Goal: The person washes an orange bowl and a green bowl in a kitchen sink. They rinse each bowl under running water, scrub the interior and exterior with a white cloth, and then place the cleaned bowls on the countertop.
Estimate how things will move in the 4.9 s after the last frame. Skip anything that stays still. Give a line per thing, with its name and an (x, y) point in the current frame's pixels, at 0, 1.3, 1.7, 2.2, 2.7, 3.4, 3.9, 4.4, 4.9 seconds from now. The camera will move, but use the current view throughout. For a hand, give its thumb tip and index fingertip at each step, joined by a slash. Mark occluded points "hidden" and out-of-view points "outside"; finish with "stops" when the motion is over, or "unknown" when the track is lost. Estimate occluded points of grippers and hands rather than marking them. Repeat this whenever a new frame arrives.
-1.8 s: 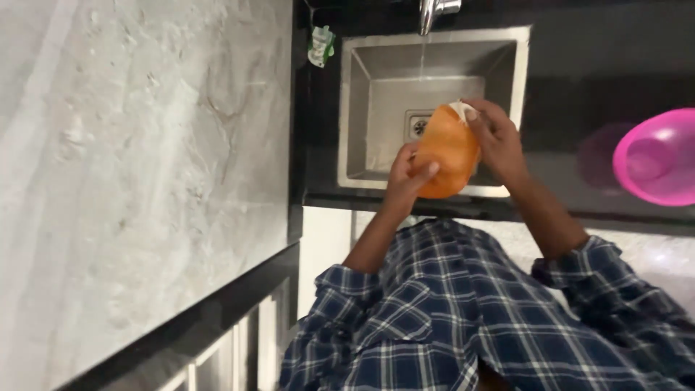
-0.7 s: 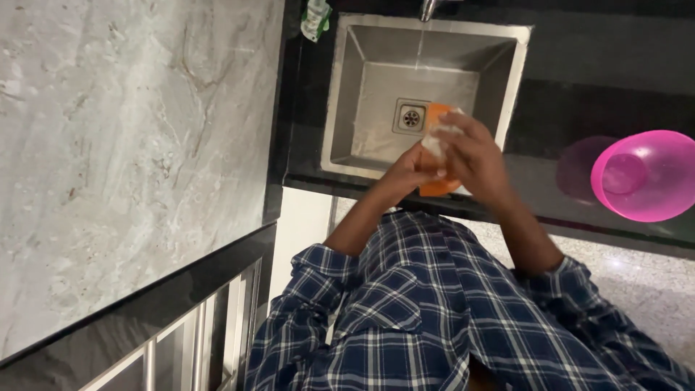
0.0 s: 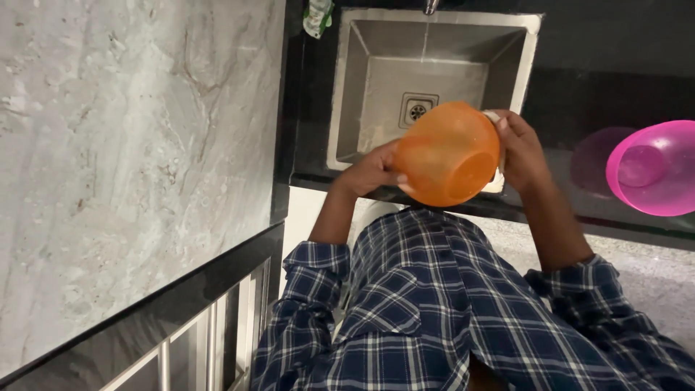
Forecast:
orange plastic bowl: (447, 154) (424, 137) (439, 131) (465, 107) (466, 123) (436, 110) (436, 107) (433, 116) (446, 121)
white cloth: (494, 122) (445, 114) (505, 129) (450, 163) (438, 121) (406, 139) (410, 138) (412, 138) (404, 151)
left hand: (407, 180)/(421, 143) (409, 133)/(397, 135) (398, 97)/(392, 104) (419, 117)/(428, 102) (427, 149)/(420, 93) (411, 132)/(393, 88) (413, 131)/(397, 97) (403, 126)/(392, 106) (411, 131)/(401, 107)
right hand: (502, 119)/(484, 116) (435, 134)/(430, 113) (508, 134)/(494, 117) (449, 172)/(446, 150) (433, 131)/(446, 108) (398, 165)/(397, 139) (408, 150)/(406, 126) (425, 176)/(408, 138) (395, 169)/(404, 127)

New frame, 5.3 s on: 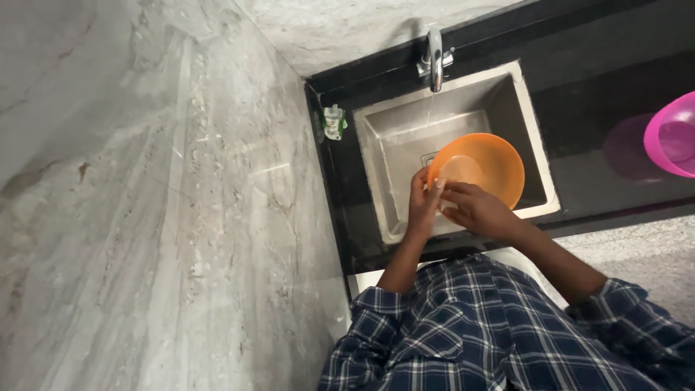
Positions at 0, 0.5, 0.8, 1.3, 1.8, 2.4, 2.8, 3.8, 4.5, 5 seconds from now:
orange plastic bowl: (477, 176) (467, 180) (467, 175) (463, 174) (458, 178) (455, 177) (512, 176) outside (686, 54) (682, 46)
white cloth: (445, 203) (456, 201) (457, 204) (459, 209) (460, 214) (528, 199) (543, 225) outside outside outside
left hand: (438, 182)/(432, 168) (435, 181)/(427, 166) (438, 180)/(428, 165) (440, 189)/(424, 172) (430, 184)/(421, 165) (411, 180)/(426, 164) (481, 168)/(479, 152) (689, 56)/(675, 33) (691, 59)/(685, 36) (662, 89)/(648, 68)
right hand: (445, 214)/(438, 195) (467, 208)/(457, 199) (442, 204)/(433, 192) (453, 226)/(439, 208) (449, 230)/(448, 207) (535, 176)/(537, 165) (566, 194)/(565, 177) outside outside outside

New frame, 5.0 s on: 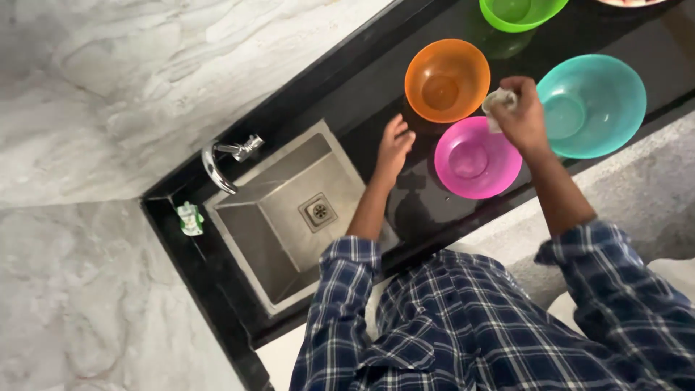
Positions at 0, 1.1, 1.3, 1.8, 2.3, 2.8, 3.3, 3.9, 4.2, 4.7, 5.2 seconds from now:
green plastic bowl: (521, 10) (521, 10) (521, 10) outside (355, 86) (232, 227) (222, 224) (235, 254) (251, 279) (278, 286) (244, 289)
white cloth: (498, 105) (398, 197) stops
left hand: (412, 133)/(399, 115) (342, 225)/(345, 224) (325, 232)/(334, 235) (300, 280)/(298, 273) (287, 273)/(285, 266) (273, 286)/(274, 277) (271, 291)/(270, 282) (251, 274)/(226, 267) (245, 290)/(241, 270) (259, 294)/(270, 276) (219, 289)/(233, 276)
right hand: (492, 101)/(509, 82) (468, 92)/(475, 79) (494, 46)/(498, 21) (468, 26)/(466, 12) (387, 120)/(393, 106) (267, 251)/(265, 248) (255, 248)/(251, 248) (265, 282)/(259, 282) (276, 290)/(267, 259) (289, 273)/(292, 255) (263, 308)/(261, 266)

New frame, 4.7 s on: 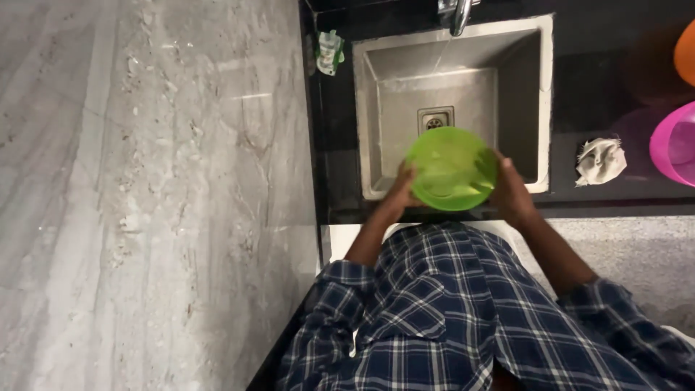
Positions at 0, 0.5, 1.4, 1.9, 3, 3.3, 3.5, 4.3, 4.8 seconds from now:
green plastic bowl: (451, 168) (418, 152) (427, 87) (408, 136) (388, 139) (381, 139) (384, 131) (460, 158) (475, 172)
left hand: (411, 167)/(408, 158) (370, 139)/(374, 137) (403, 150)/(404, 141) (413, 156)/(382, 137) (388, 174)/(375, 157) (378, 173)/(370, 157) (379, 158)/(370, 141) (446, 181)/(418, 150) (450, 197)/(419, 170)
right hand: (509, 159)/(487, 146) (454, 178)/(457, 138) (452, 116)/(467, 113) (450, 159)/(452, 159) (337, 63)/(330, 25) (336, 52)/(331, 20) (390, 74)/(393, 69) (446, 195)/(435, 177) (470, 209)/(447, 195)

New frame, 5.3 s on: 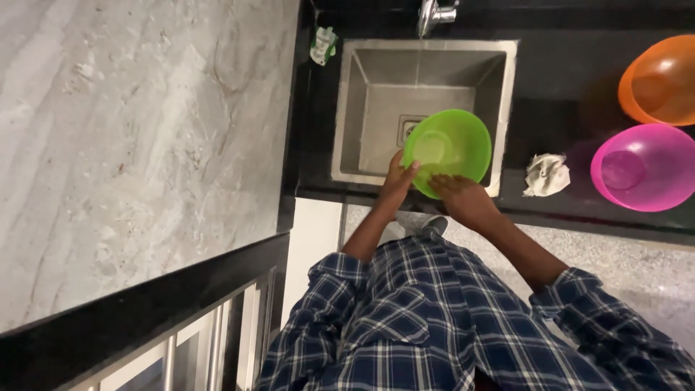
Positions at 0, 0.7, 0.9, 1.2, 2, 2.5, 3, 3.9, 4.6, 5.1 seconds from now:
green plastic bowl: (447, 152) (429, 130) (432, 121) (432, 129) (440, 118) (434, 111) (423, 121) (420, 108) (435, 50) (403, 122)
left hand: (416, 163)/(408, 148) (398, 142)/(392, 131) (408, 138)/(395, 118) (404, 133)/(401, 117) (412, 132)/(394, 111) (410, 131)/(391, 105) (399, 129)/(391, 110) (382, 125)/(377, 115) (400, 162)/(398, 142) (366, 135)/(371, 128)
right hand: (445, 199)/(431, 182) (420, 172)/(409, 158) (413, 169)/(411, 159) (432, 176)/(419, 151) (433, 169)/(418, 147) (429, 161)/(416, 141) (421, 175)/(403, 147) (430, 149)/(423, 146) (438, 95)/(428, 94) (424, 147)/(417, 136)

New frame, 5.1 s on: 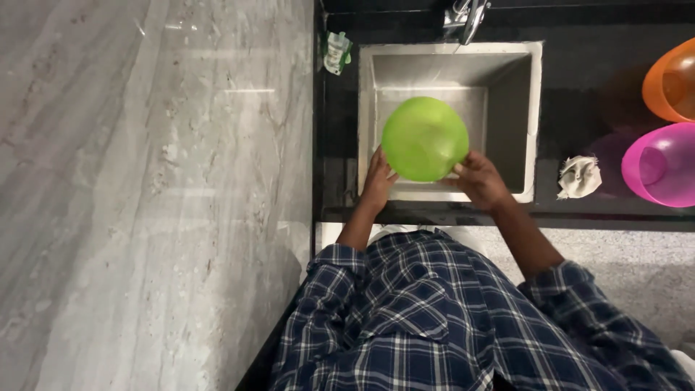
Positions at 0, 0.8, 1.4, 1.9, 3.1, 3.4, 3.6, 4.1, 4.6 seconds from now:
green plastic bowl: (425, 139) (428, 99) (445, 77) (436, 66) (473, 42) (455, 72) (459, 64) (443, 96) (447, 160)
left hand: (383, 152)/(384, 142) (429, 99)/(422, 82) (446, 68)/(446, 60) (407, 40)/(412, 51) (448, 47)/(445, 16) (443, 41)/(436, 39) (438, 54)/(434, 44) (418, 118)/(400, 89) (394, 148)/(418, 151)
right hand: (452, 168)/(444, 157) (454, 112)/(459, 92) (458, 55)/(453, 42) (462, 33)/(453, 38) (475, 77)/(482, 75) (513, 74)/(474, 82) (485, 86)/(483, 74) (474, 117)/(484, 90) (475, 159)/(488, 135)

